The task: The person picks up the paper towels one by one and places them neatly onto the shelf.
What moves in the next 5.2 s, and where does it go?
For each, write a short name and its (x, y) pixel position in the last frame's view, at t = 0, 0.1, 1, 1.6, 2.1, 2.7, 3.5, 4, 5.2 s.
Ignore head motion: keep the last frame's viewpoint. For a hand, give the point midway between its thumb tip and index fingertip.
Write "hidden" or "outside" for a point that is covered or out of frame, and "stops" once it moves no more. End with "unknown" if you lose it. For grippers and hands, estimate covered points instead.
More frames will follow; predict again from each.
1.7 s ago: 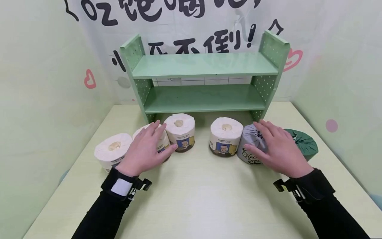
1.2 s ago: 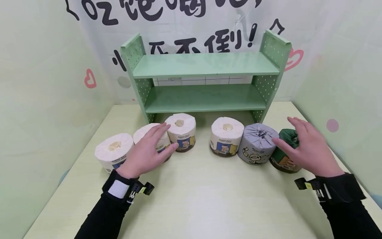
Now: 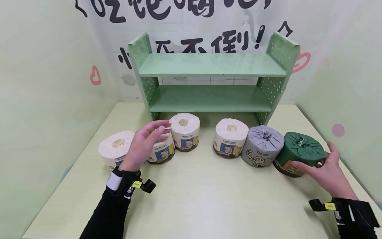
green-wrapped paper roll: (298, 155) (298, 155) (301, 155) (313, 146) (317, 136) (313, 115) (281, 60) (263, 48) (255, 48)
left hand: (161, 125) (161, 125) (161, 126) (160, 127) (161, 127) (164, 129) (166, 130) (169, 131) (176, 137)
right hand: (307, 151) (306, 152) (296, 155) (308, 145) (313, 136) (311, 115) (279, 59) (262, 45) (254, 47)

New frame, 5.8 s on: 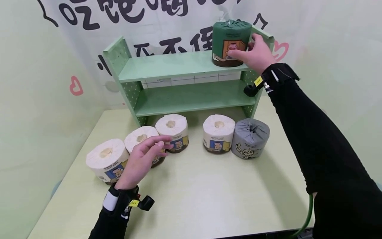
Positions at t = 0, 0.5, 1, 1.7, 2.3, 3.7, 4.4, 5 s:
lavender-wrapped paper roll: (250, 139) (250, 139) (250, 139) (250, 139) (249, 138) (259, 126) (247, 101) (225, 72)
left hand: (162, 140) (159, 132) (164, 120) (159, 123) (158, 124) stops
right hand: (236, 41) (241, 50) (249, 77) (257, 119) (251, 135) (259, 126) (249, 97) (225, 67)

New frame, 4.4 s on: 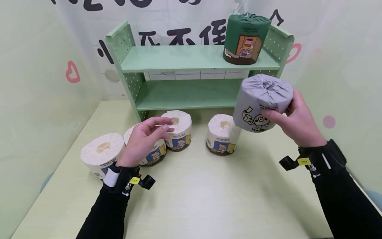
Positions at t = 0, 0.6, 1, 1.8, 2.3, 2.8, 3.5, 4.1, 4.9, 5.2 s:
lavender-wrapped paper roll: (262, 104) (243, 70) (220, 50) (203, 43) (198, 42) (197, 39) stops
right hand: (264, 99) (243, 64) (221, 42) (206, 36) (204, 32) (203, 43) (213, 60) (230, 102) (226, 134) (223, 136)

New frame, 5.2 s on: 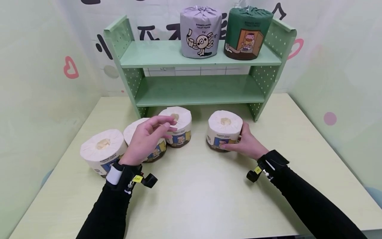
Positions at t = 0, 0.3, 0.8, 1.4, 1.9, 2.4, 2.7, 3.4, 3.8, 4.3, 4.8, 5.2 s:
white paper roll with cartoon label: (224, 131) (224, 131) (224, 130) (223, 113) (208, 89) (183, 59) (170, 46) (154, 37) stops
right hand: (223, 133) (223, 133) (222, 131) (222, 114) (208, 91) (185, 63) (173, 50) (154, 40) (153, 37) (157, 41) (149, 55) (151, 52)

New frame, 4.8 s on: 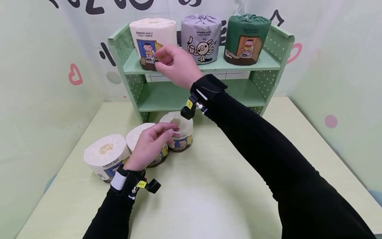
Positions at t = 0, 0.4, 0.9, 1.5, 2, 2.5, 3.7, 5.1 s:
white paper roll with cartoon label: (107, 157) (107, 157) (107, 157) (107, 157) (107, 157) (107, 157) (110, 158) (104, 133)
left hand: (170, 129) (170, 130) (170, 129) (169, 127) (167, 127) (132, 126) (102, 157) (93, 132)
right hand: (152, 62) (153, 59) (159, 59) (203, 92) (236, 120) (239, 125) stops

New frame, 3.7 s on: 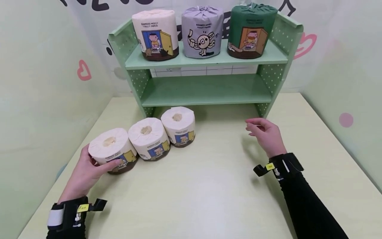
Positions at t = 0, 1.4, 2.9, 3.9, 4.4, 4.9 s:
white paper roll with cartoon label: (114, 151) (104, 127) (219, 99) (243, 88) (245, 83) (248, 80)
left hand: (106, 150) (93, 126) (208, 94) (234, 82) (235, 77) (236, 74)

